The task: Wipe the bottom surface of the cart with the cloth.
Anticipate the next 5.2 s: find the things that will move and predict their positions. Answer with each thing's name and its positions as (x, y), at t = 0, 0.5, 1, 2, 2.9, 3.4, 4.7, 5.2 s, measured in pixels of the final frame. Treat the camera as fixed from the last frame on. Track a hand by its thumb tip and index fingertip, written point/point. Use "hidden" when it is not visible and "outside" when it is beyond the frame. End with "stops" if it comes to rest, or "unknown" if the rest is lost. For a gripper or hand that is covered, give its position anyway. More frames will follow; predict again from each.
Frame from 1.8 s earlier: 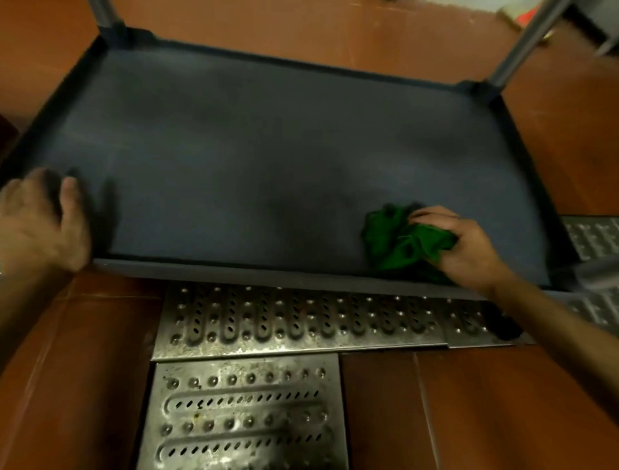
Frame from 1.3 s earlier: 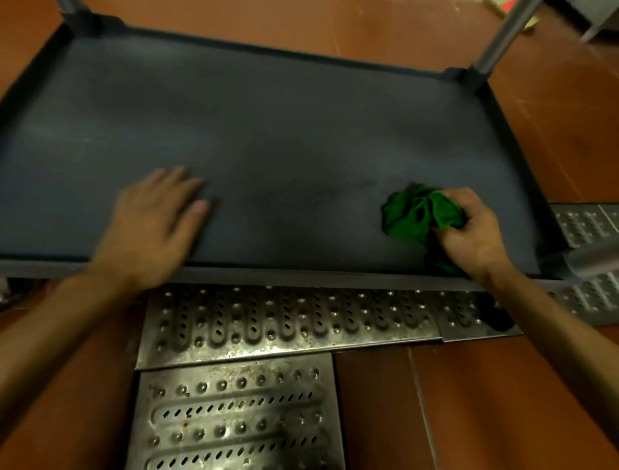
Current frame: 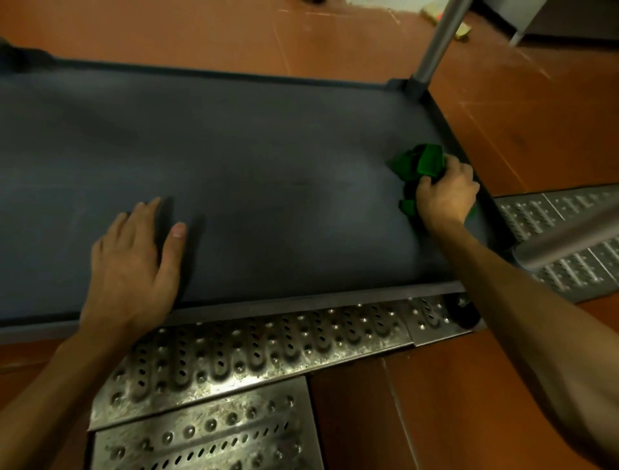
green cloth: (426, 176) (345, 152) (202, 240) (361, 146) (212, 260) (446, 232) outside hidden
left hand: (177, 227)/(156, 205) (187, 227)/(165, 202) (158, 219)/(138, 198) (205, 239)/(195, 203) (181, 224)/(135, 182) (161, 219)/(129, 185) outside unknown
right hand: (430, 178)/(444, 162) (329, 147)/(354, 132) (183, 248)/(197, 231) (371, 128)/(384, 128) (211, 271)/(198, 232) (457, 247)/(453, 209) outside unknown

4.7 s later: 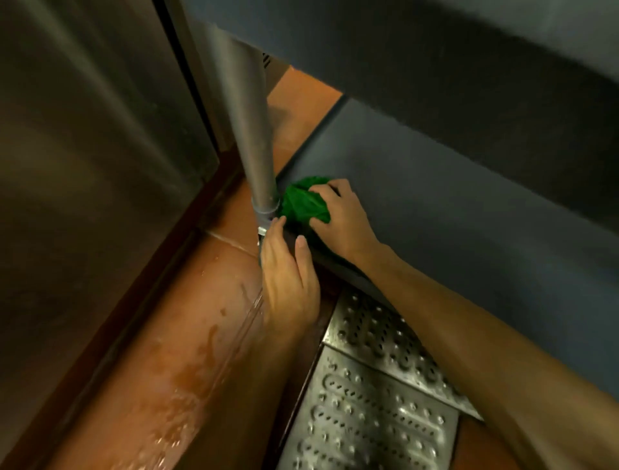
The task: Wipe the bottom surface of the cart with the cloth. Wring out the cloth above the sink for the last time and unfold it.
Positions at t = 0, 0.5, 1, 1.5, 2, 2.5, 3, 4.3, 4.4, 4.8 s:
green cloth: (306, 201) (362, 268) hidden hidden hidden hidden hidden hidden hidden hidden
left hand: (296, 239)/(283, 218) (261, 274)/(270, 275) unknown
right hand: (312, 222)/(315, 192) (373, 264)/(378, 214) unknown

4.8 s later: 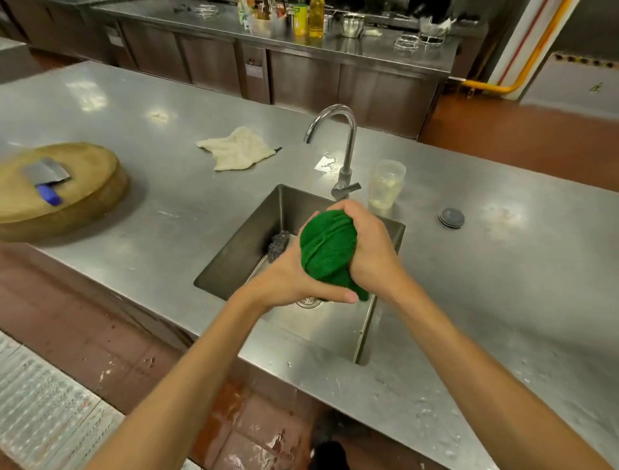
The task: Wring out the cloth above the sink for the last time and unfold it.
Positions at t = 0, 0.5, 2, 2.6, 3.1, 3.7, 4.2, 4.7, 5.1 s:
green cloth: (330, 249) (334, 221) (311, 217) (343, 186) (351, 173) (332, 187) (292, 200) (223, 191) (172, 184)
left hand: (350, 302)/(341, 234) (335, 252)/(341, 228) (298, 184)/(328, 202) (359, 187)/(347, 182) (359, 171)/(366, 161) (342, 187)/(349, 177) (280, 199)/(279, 187) (208, 187)/(207, 173) (125, 146)/(116, 157)
right hand: (330, 235)/(321, 222) (360, 245)/(342, 177) (332, 232)/(319, 196) (340, 217)/(342, 217) (331, 210)/(342, 203) (313, 218)/(322, 218) (291, 195)/(297, 189) (271, 157)/(269, 153) (238, 110)/(249, 142)

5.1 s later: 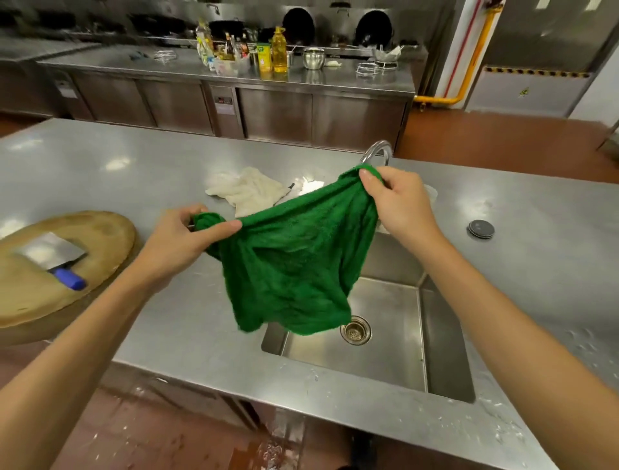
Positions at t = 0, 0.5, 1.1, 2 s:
green cloth: (295, 257) (264, 241) (226, 211) (231, 362)
left hand: (243, 225)/(221, 236) (158, 230)/(179, 236) (132, 201)/(145, 195) (173, 424)/(159, 425)
right hand: (362, 171)/(371, 201) (303, 146)/(291, 170) (282, 136)/(271, 154) (298, 396)/(290, 397)

